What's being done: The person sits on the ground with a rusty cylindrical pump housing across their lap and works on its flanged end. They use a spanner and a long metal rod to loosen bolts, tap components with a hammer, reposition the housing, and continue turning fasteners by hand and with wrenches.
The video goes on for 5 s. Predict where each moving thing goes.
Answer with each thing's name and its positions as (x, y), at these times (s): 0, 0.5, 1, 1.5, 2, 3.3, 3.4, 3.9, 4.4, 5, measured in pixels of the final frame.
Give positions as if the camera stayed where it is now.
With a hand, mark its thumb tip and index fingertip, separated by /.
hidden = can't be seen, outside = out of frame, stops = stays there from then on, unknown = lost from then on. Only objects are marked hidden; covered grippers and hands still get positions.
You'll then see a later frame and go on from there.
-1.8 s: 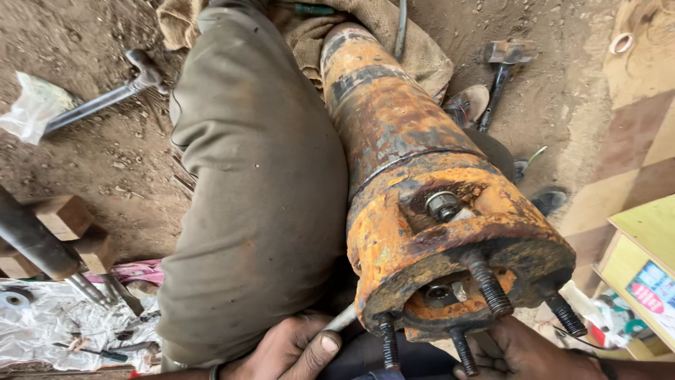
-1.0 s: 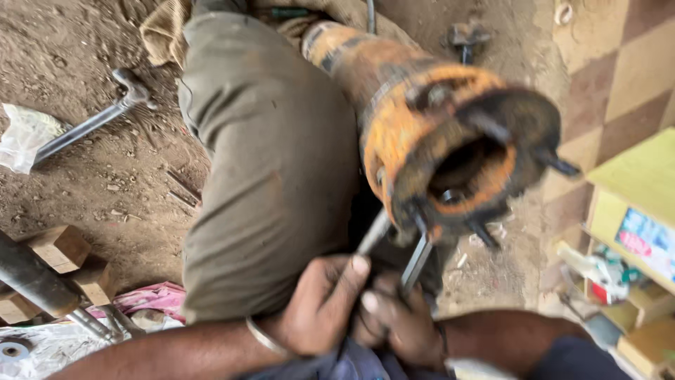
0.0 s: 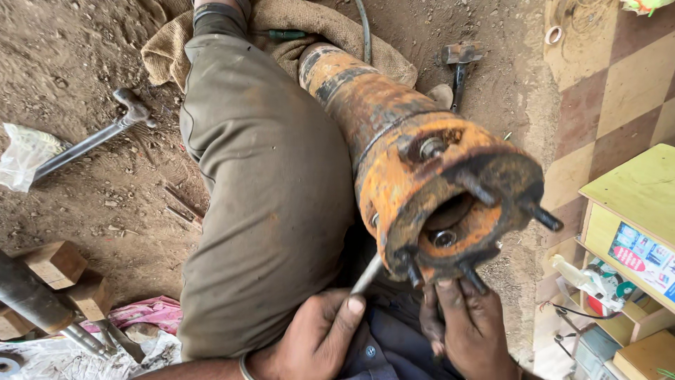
long metal rod: (365, 279) (369, 293) (361, 278) (366, 260) (370, 277) (366, 294) (362, 299) (354, 312) (358, 304) (366, 247)
steel combination spanner: (440, 311) (447, 326) (401, 305) (419, 314) (496, 326) hidden hidden hidden (450, 329) (415, 286)
left hand: (359, 303)/(355, 331) (360, 311)/(358, 326) (335, 296)/(360, 257) (353, 283)/(373, 298) (366, 298)/(369, 309) (375, 312)/(377, 309) (376, 316)/(377, 308) (386, 327)/(359, 341) (379, 325)/(361, 326) (359, 273)/(366, 276)
right hand: (446, 283)/(431, 302) (419, 355)/(429, 359) (361, 355)/(378, 357) (431, 299)/(406, 314) (472, 288)/(485, 324) (481, 361)/(495, 355) (481, 359)/(500, 347) (453, 359)/(476, 346) (421, 366)/(454, 357) (407, 293)/(401, 315)

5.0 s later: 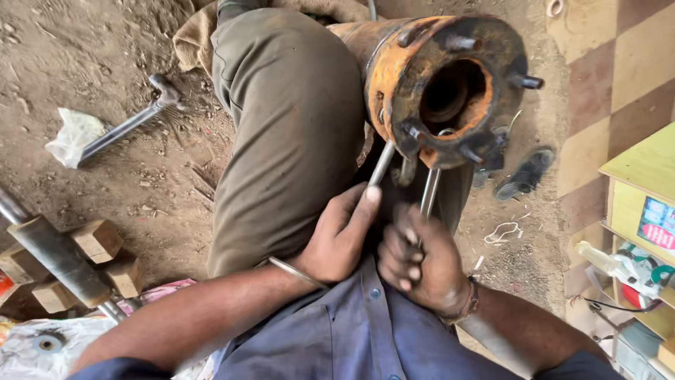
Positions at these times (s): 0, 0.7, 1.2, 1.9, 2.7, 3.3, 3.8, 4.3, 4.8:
long metal rod: (378, 174) (379, 177) (382, 205) (384, 220) (383, 230) (382, 232) (384, 217) (379, 173) (355, 178)
steel combination spanner: (426, 209) (500, 212) (510, 234) hidden hidden hidden hidden (435, 212) (422, 218)
left hand: (372, 193)/(379, 207) (371, 197)/(372, 233) (384, 213)/(387, 236) (385, 224)/(380, 254) (382, 232)/(378, 261) (380, 237)/(375, 264) (377, 226)/(368, 256) (373, 193)/(373, 232) (360, 203)/(357, 209)
right hand: (418, 215)/(414, 239) (481, 190)/(470, 208) (493, 225)/(487, 236) (509, 237)/(499, 249) (514, 313)/(494, 281) (486, 311)/(498, 300) (439, 298)/(451, 297) (439, 206)/(428, 229) (425, 201)/(410, 210)

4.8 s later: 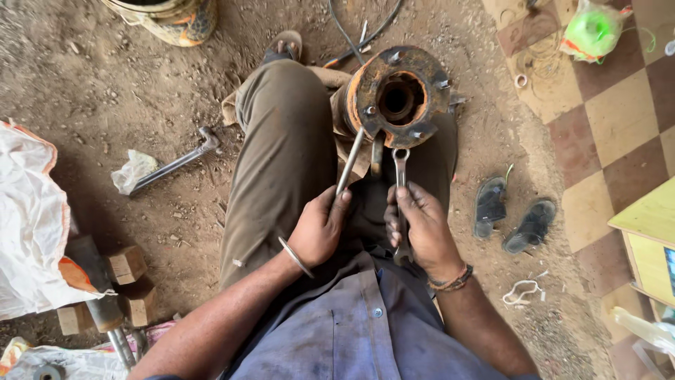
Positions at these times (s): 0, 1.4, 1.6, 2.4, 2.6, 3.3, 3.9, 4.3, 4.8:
rusty orange pump housing: (395, 98) (394, 111) (400, 111) (402, 81) (351, 135) (440, 40) (353, 100) (371, 95) (370, 95)
long metal rod: (346, 174) (267, 23) outside outside (307, 3) outside outside (279, 14) (297, 197)
steel combination spanner: (402, 206) (381, 39) (413, 32) outside (395, 83) outside (411, 46) (439, 43) (468, 49)
left hand: (349, 192)/(349, 205) (373, 99)/(349, 74) (380, 82)/(365, 57) (388, 37)/(383, 20) (336, 96)/(343, 71) outside (347, 53)/(345, 43) (274, 112)/(258, 52) (272, 246)/(274, 232)
right hand: (402, 190)/(391, 201) (385, 53)/(377, 71) (406, 47)/(395, 64) (440, 2)/(422, 9) (383, 79)/(365, 92) outside (401, 45)/(374, 55) (424, 42)/(399, 47) (456, 50)/(421, 44)

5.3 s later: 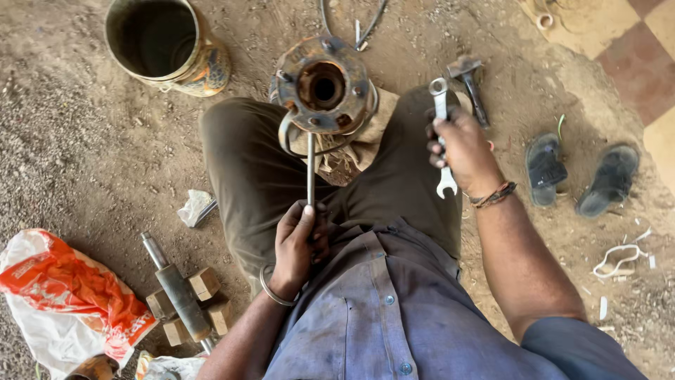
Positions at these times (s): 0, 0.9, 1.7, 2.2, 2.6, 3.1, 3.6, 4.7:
long metal rod: (311, 185) (326, 169) (348, 177) (353, 173) (350, 176) (342, 164) stops
steel combination spanner: (442, 137) (391, 85) (408, 102) (436, 127) (407, 137) (400, 152) (397, 69) (416, 80)
left hand: (309, 208)/(320, 214) (330, 182)/(340, 197) (363, 180)/(366, 221) (375, 178)/(372, 216) (366, 180)/(371, 217) (346, 176)/(380, 210) (340, 178)/(372, 209) (343, 180)/(371, 217)
right hand: (435, 117)/(428, 116) (379, 92)/(401, 87) (407, 111)/(405, 95) (414, 121)/(421, 140) (401, 125)/(401, 148) (397, 141)/(393, 161) (375, 73)/(394, 82) (418, 92)/(448, 63)

